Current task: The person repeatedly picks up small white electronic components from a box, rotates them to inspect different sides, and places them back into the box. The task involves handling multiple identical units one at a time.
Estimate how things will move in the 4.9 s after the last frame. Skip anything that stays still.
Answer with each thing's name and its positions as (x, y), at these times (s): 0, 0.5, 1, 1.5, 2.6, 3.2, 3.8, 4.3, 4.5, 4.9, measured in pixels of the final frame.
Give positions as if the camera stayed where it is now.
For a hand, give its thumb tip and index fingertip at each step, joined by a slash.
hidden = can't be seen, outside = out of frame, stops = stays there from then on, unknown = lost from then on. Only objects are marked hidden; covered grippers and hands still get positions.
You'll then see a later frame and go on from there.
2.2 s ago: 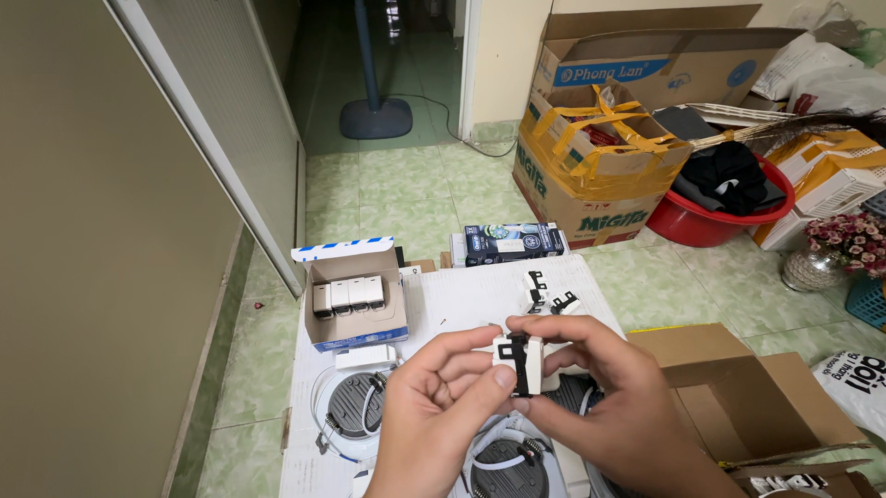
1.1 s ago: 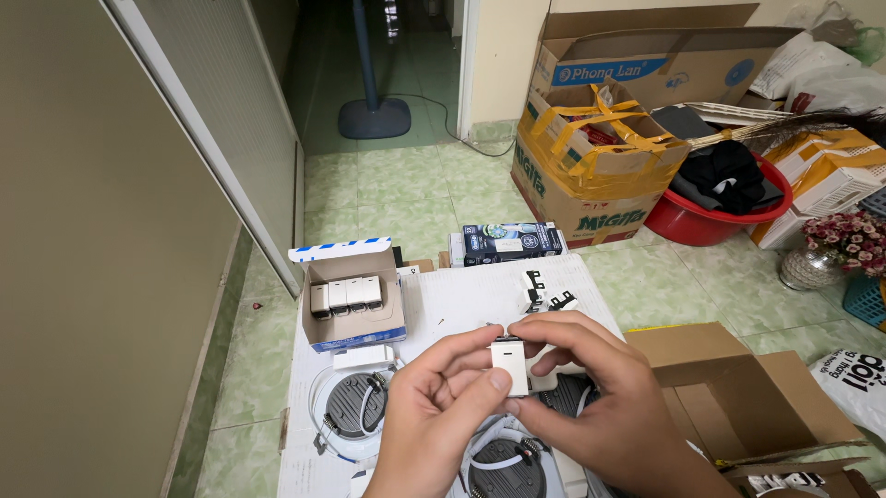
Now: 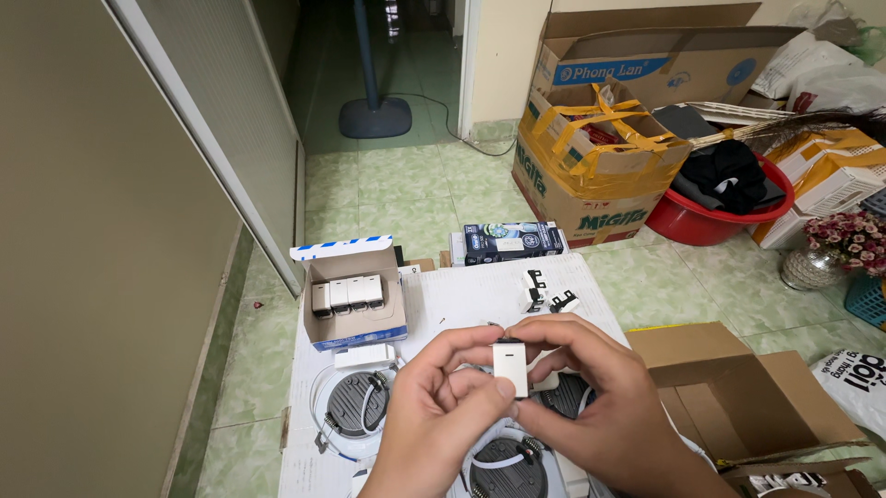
white and black switch module: (509, 369) (500, 385) (509, 367) (500, 381) (401, 283) (388, 288) stops
white and black switch module: (492, 331) (492, 331) (492, 331) (492, 331) (492, 331) (492, 331) (489, 338) (483, 315) (470, 338) (502, 349)
left hand: (507, 388)/(502, 338) (491, 366)/(497, 351) (506, 386)/(500, 335) (500, 394)/(497, 349) (376, 365)/(377, 334) (387, 358)/(378, 338) (395, 361)/(394, 358) (433, 362)/(425, 349) (485, 362)/(471, 329) (520, 388)/(496, 315)
right hand: (509, 398)/(510, 336) (492, 415)/(495, 353) (510, 398)/(508, 336) (512, 401)/(495, 349) (411, 297)/(418, 282) (444, 239)/(441, 246) (513, 336)/(479, 332) (499, 336)/(475, 313) (486, 363)/(468, 337) (539, 385)/(519, 311)

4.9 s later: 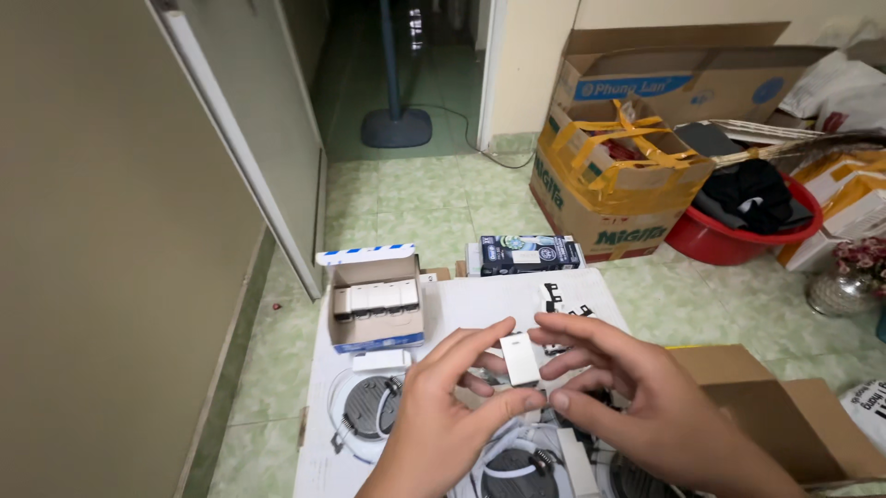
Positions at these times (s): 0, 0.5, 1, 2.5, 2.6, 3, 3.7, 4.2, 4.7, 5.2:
white and black switch module: (521, 360) (545, 371) (540, 375) (539, 368) (538, 367) (539, 370) (543, 371) (545, 375) (538, 369) (540, 364)
left hand: (538, 399)/(516, 325) (555, 412)/(530, 318) (551, 412)/(528, 321) (544, 407)/(521, 337) (543, 405)/(523, 336) (539, 398)/(523, 337) (550, 403)/(533, 348) (538, 394)/(526, 343) stops
right hand: (556, 397)/(538, 323) (563, 404)/(539, 332) (558, 404)/(534, 335) (553, 399)/(535, 339) (554, 399)/(537, 337) (546, 405)/(545, 340) (557, 392)/(536, 344) (548, 405)/(543, 353) (552, 397)/(528, 344) (548, 399)/(532, 339)

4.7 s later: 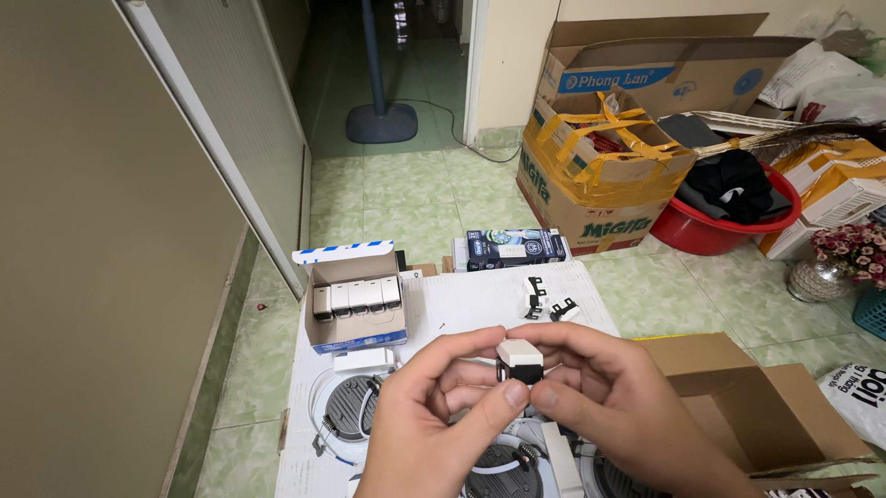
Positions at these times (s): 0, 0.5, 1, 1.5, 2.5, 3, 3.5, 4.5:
left hand: (521, 391)/(505, 336) (519, 388)/(506, 331) (518, 391)/(504, 332) (523, 396)/(505, 338) (512, 384)/(505, 343) (504, 375)/(505, 335) (518, 387)/(502, 339) (519, 387)/(504, 345)
right hand: (534, 389)/(510, 336) (530, 391)/(514, 331) (526, 400)/(521, 338) (521, 401)/(515, 337) (520, 404)/(511, 349) (505, 414)/(518, 345) (515, 393)/(507, 348) (516, 398)/(508, 350)

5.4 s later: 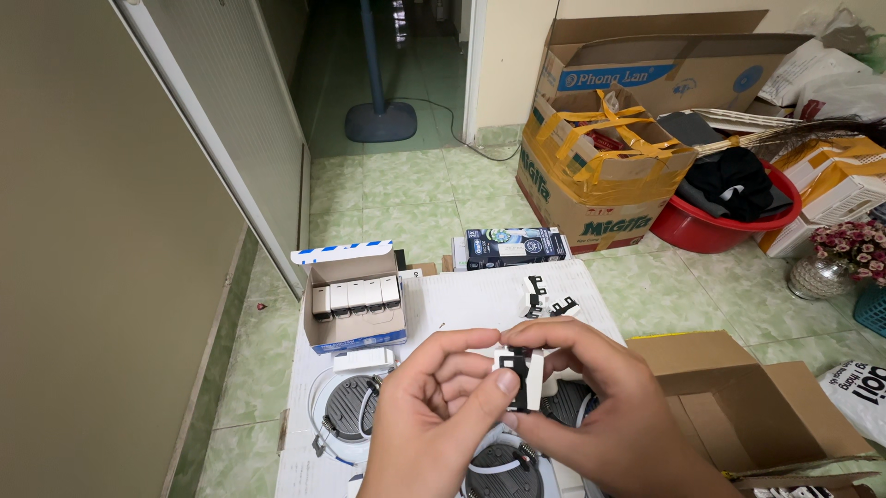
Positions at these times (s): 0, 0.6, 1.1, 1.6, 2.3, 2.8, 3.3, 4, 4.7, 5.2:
white and black switch module: (521, 378) (527, 377) (519, 380) (508, 394) (516, 379) (505, 394) (511, 378) (408, 364) (340, 315) (318, 331)
left hand: (509, 378)/(502, 342) (497, 370)/(501, 340) (493, 365)/(507, 344) (492, 366)/(501, 348) (511, 389)/(501, 336) (495, 372)/(499, 344) (511, 398)/(500, 338) (293, 317)/(287, 302) (319, 327)/(309, 309) (297, 330)/(294, 326)
right hand: (515, 409)/(511, 344) (500, 411)/(512, 341) (494, 414)/(502, 343) (492, 422)/(488, 354) (502, 415)/(502, 347) (492, 424)/(488, 357) (502, 409)/(498, 346) (408, 399)/(396, 340) (341, 335)/(341, 305) (392, 259)/(374, 250)

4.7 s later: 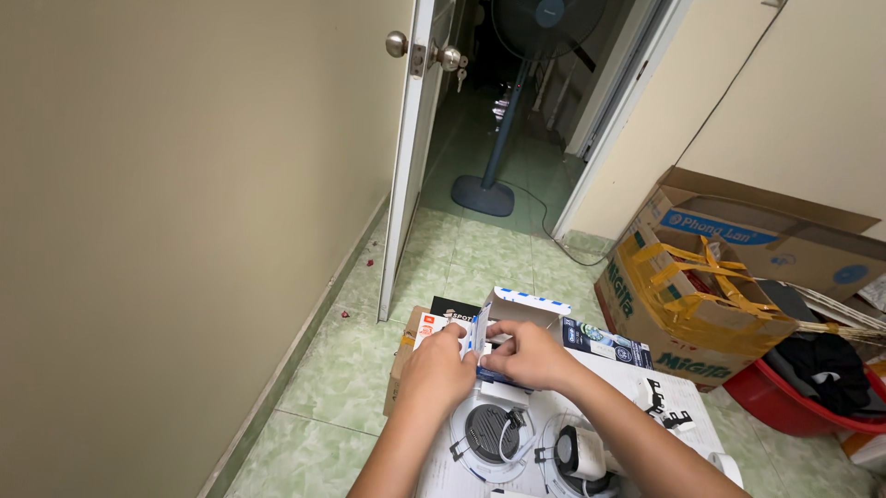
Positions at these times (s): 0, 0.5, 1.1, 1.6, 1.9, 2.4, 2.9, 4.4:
white and black switch module: (653, 403) (651, 404) (648, 405) (649, 416) (667, 430) (714, 449) (720, 459) (727, 460)
left hand: (475, 353)/(463, 335) (471, 348)/(461, 344) (558, 389)/(547, 399) (638, 436)/(615, 397) (668, 458)/(648, 406) (714, 486)/(691, 412) (720, 492)/(693, 422) (743, 497)/(727, 436)
right hand: (484, 366)/(485, 342) (573, 320)/(554, 308) (656, 421)/(651, 402) (629, 440)/(654, 427) (637, 457)/(672, 451) outside/(707, 436) outside/(707, 424) (714, 491)/(690, 440)

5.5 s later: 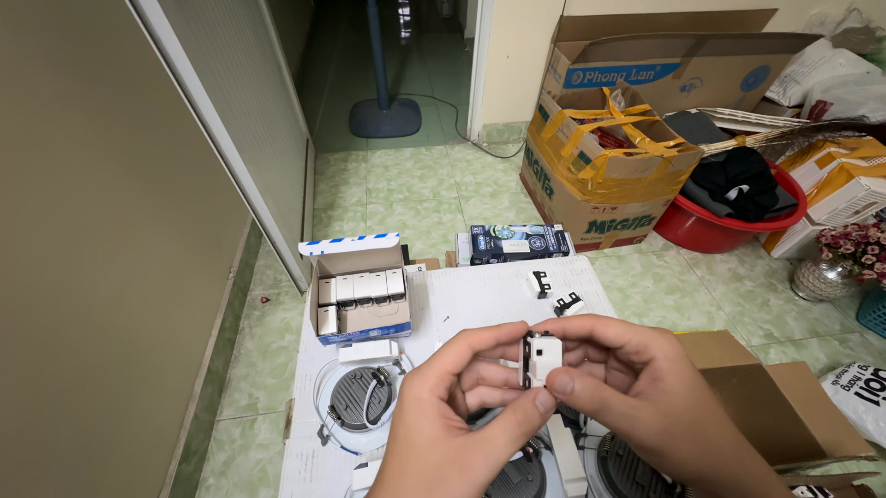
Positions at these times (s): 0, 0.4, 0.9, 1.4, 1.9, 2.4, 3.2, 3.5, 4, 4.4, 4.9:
white and black switch module: (541, 361) (546, 353) (535, 364) (534, 359) (531, 356) (519, 363) (514, 372) (522, 364) stops
left hand: (550, 396)/(529, 332) (541, 392)/(526, 333) (530, 380)/(517, 332) (531, 379)/(517, 334) (525, 376)/(514, 325) (530, 381)/(507, 330) (543, 390)/(514, 331) (520, 377)/(502, 328) (517, 377)/(505, 333) (511, 366)/(505, 330) (524, 378)/(505, 328)
right hand: (555, 382)/(537, 333) (552, 389)/(543, 326) (542, 398)/(534, 338) (545, 385)/(522, 339) (531, 407)/(527, 328) (517, 417)/(527, 317) (523, 397)/(510, 347) (523, 389)/(518, 327) (521, 400)/(520, 331) (518, 402)/(530, 333) (525, 393)/(519, 324)

